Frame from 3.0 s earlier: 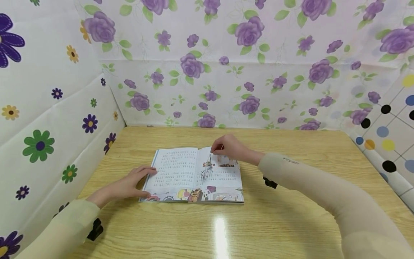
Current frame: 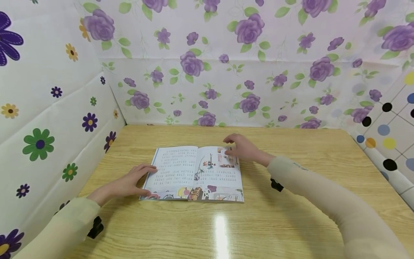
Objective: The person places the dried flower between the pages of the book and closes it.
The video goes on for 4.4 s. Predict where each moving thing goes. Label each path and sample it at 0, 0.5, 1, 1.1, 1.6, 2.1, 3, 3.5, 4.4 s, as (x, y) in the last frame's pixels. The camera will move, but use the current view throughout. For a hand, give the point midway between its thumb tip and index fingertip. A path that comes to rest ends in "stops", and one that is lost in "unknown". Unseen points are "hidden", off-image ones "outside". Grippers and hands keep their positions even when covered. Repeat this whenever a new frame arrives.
right hand: (221, 147) (228, 149) (229, 152) (229, 153) (229, 153) (230, 152) (231, 143) (224, 137) (194, 133)

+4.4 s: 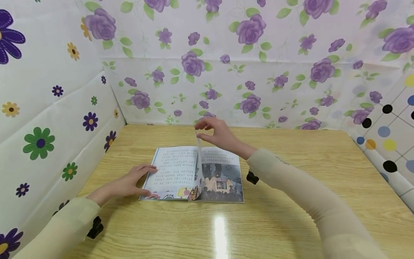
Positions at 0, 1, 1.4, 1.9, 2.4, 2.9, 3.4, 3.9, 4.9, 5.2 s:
right hand: (194, 133) (182, 153) (179, 161) (182, 168) (182, 170) (181, 171) (182, 171) (186, 170) (233, 147) (246, 148)

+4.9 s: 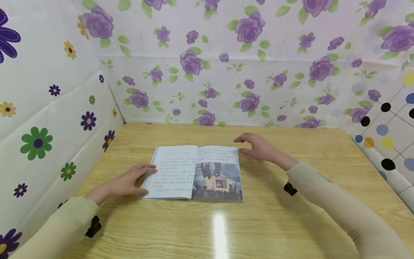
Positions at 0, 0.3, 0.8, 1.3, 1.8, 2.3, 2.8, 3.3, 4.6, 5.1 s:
pink dried flower sprig: (254, 158) (254, 158) (254, 158) (254, 158) (254, 158) (253, 157) (253, 158) (253, 160) (245, 154) (231, 156)
right hand: (232, 146) (245, 147) (261, 156) (265, 162) (264, 162) (264, 160) (264, 159) (263, 160) (251, 146) (236, 143)

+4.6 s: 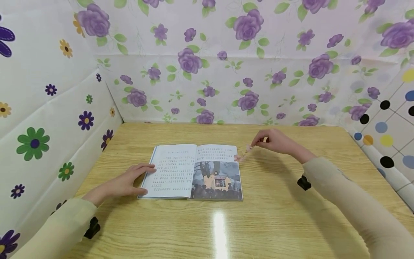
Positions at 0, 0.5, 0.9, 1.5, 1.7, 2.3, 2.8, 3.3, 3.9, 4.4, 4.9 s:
pink dried flower sprig: (244, 153) (230, 155) (221, 155) (208, 161) (206, 164) (205, 167) stops
right hand: (250, 145) (235, 142) (227, 142) (214, 147) (211, 149) (210, 155) (210, 156) (210, 156) (212, 152) (224, 156) (236, 174)

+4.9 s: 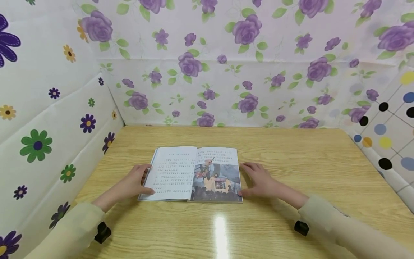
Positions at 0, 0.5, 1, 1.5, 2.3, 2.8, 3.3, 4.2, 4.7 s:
illustrated children's book: (193, 174) (193, 174) (193, 173) (192, 172) (198, 169) (206, 170) (212, 171) (214, 174) (215, 175)
left hand: (153, 177) (151, 176) (150, 173) (151, 159) (173, 131) (186, 128) (211, 133) (230, 151) (233, 155)

